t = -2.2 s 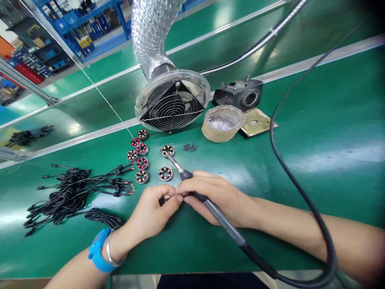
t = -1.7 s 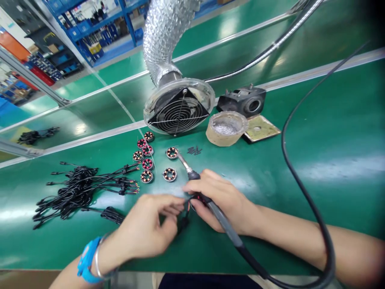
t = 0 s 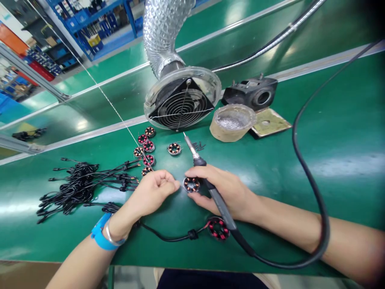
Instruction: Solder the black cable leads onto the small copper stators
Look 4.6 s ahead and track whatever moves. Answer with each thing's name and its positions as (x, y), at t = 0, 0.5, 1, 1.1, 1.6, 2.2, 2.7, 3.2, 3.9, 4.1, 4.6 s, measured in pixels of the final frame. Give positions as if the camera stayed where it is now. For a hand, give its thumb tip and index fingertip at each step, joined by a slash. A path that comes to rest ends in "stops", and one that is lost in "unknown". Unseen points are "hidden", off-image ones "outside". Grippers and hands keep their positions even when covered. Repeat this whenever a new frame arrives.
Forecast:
soldering iron: (215, 194) (212, 195) (210, 193) (214, 189) (213, 187) (213, 187) (212, 188) (212, 189) (237, 186) (233, 195) (229, 185)
small copper stator: (192, 184) (191, 188) (190, 193) (195, 188) (196, 185) (196, 185) (196, 186) (196, 185) (212, 179) (207, 186) (205, 179)
bundled black cable: hidden hidden hidden hidden hidden (88, 183) (94, 179) (72, 172) (149, 199) (117, 203) (122, 201)
left hand: (181, 187)/(176, 191) (181, 186)/(177, 195) (179, 185)/(178, 193) (157, 182)/(160, 191) (88, 178)/(91, 179) (99, 195)/(100, 195) (103, 166)/(100, 166) outside (165, 193)/(165, 196) (184, 179)/(185, 189) (194, 179)/(195, 179)
right hand: (196, 189)/(188, 179) (194, 193)/(186, 181) (193, 201)/(183, 186) (196, 194)/(186, 180) (196, 191)/(187, 175) (196, 190)/(187, 174) (194, 189)/(186, 174) (195, 188)/(186, 174) (207, 182)/(202, 166) (203, 189)/(198, 182) (199, 181)/(198, 169)

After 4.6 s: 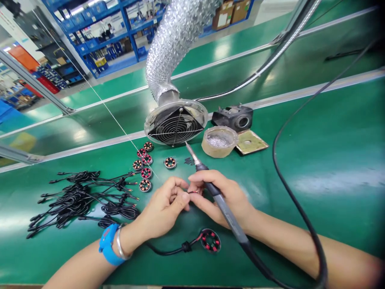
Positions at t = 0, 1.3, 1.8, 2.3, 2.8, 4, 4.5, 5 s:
soldering iron: (217, 197) (213, 202) (216, 199) (247, 195) (251, 193) (249, 199) (249, 199) (213, 202)
bundled black cable: (123, 210) (125, 208) (125, 205) (125, 205) (126, 204) (128, 203) stops
left hand: (188, 191)/(189, 191) (190, 196)/(188, 204) (190, 190)/(184, 198) (180, 189)/(180, 194) (181, 190)/(181, 195) (183, 189)/(183, 197) (182, 188)/(182, 196) (186, 187)/(183, 199)
right hand: (192, 194)/(191, 182) (192, 189)/(186, 188) (194, 189)/(188, 186) (214, 187)/(200, 176) (220, 191)/(211, 191) (224, 197)/(209, 194) (222, 194)/(209, 192) (193, 188)/(182, 188)

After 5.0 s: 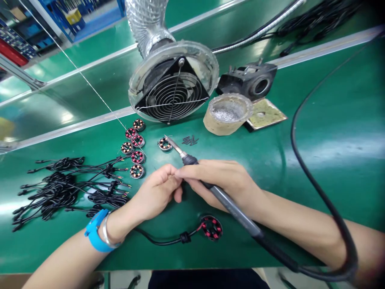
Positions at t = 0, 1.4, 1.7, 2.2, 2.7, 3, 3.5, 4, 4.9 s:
soldering iron: (217, 191) (220, 178) (272, 189) (276, 192) (277, 201) (286, 201) (230, 193) (225, 204) (218, 193)
right hand: (191, 175)/(178, 176) (197, 174)/(186, 165) (225, 180)/(205, 170) (234, 185)/(223, 189) (236, 193)/(221, 196) (240, 190)/(226, 189) (200, 175)/(191, 176) (199, 184)/(186, 186) (198, 184)/(186, 178)

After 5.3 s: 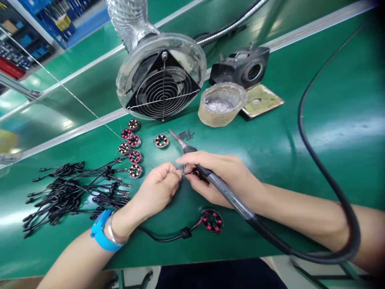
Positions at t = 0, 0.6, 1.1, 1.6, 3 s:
soldering iron: (212, 178) (280, 190) (274, 193) (289, 184) (210, 179)
right hand: (193, 173)/(179, 165) (230, 184)/(216, 186) (229, 187)/(211, 189) (240, 173)/(225, 174) (189, 172)/(179, 171)

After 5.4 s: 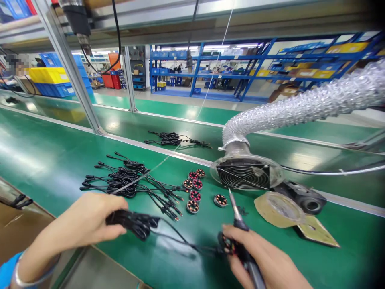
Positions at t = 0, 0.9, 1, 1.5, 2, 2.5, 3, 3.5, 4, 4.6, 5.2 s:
soldering iron: (245, 245) (191, 125) (191, 127) (200, 119) (272, 147) (274, 199) (276, 250) (260, 246) (260, 248) (280, 260) (269, 270)
red-wound stator with black cable: (227, 245) (182, 115) (181, 120) (187, 134) stops
small copper stator: (227, 239) (196, 156) (193, 149) (184, 124) (184, 124) (184, 124) hidden hidden hidden hidden hidden
bundled black cable: (137, 222) (162, 114) (163, 119) (154, 126) stops
bunch of black cables: (171, 140) (171, 140) (171, 140) (155, 137) (135, 115) (140, 155) (144, 158) (140, 157) (138, 168) stops
small copper stator: (192, 207) (192, 207) (192, 207) (192, 207) (192, 207) (192, 207) (192, 207) (192, 207) (192, 207) (195, 204) (213, 228)
small red-wound stator: (195, 196) (195, 196) (195, 196) (195, 196) (195, 196) (195, 196) (195, 196) (195, 196) (195, 196) (194, 192) (221, 216)
left hand: (119, 224)/(120, 218) (157, 125)/(155, 122) (162, 128)/(160, 124) (177, 137)/(177, 133) (139, 106)/(137, 103) (159, 166)/(161, 166) (144, 154)/(152, 146) (151, 144)/(150, 140) (140, 157)/(140, 155) (200, 194)/(195, 193) (214, 232)/(209, 223)
right hand: (235, 249)/(222, 233) (183, 129)/(186, 127) (184, 130)/(187, 128) (204, 120)/(204, 117) (235, 138)/(240, 131) unknown

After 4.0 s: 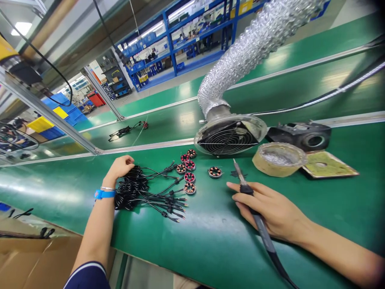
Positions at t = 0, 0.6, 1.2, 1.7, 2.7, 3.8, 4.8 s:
soldering iron: (254, 209) (269, 215) (263, 228) (254, 227) (264, 231) (267, 223) (266, 228)
small copper stator: (189, 189) (191, 187) (212, 204) (231, 219) (235, 222) (238, 218) (239, 223)
small red-wound stator: (189, 177) (189, 176) (216, 191) stops
left hand: (134, 163)/(133, 161) (191, 177)/(189, 177) (210, 208)/(207, 201) (229, 213)/(221, 213) (230, 218)/(219, 223) (236, 220)/(223, 226) (226, 212)/(220, 215)
right hand: (241, 201)/(234, 201) (252, 207)/(244, 207) (246, 215)/(241, 211) (237, 225)/(233, 216) (249, 229)/(239, 218) (251, 221)/(246, 212) (253, 227)/(243, 219)

